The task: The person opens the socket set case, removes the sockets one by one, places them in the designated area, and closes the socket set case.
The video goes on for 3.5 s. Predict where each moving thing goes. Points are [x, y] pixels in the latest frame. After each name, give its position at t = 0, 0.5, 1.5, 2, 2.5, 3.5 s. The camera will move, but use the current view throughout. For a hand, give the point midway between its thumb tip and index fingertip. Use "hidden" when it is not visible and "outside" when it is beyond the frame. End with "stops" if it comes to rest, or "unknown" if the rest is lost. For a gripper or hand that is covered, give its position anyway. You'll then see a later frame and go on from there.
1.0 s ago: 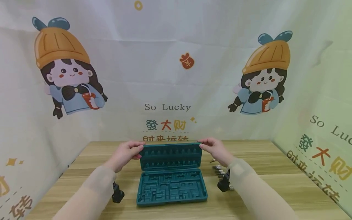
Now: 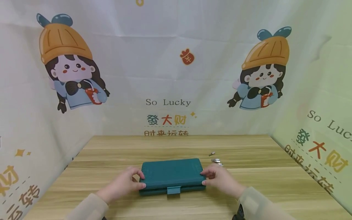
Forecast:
left hand: [144, 178] [153, 174] [159, 175] [164, 175] unknown
right hand: [195, 173] [179, 170] [167, 177] stops

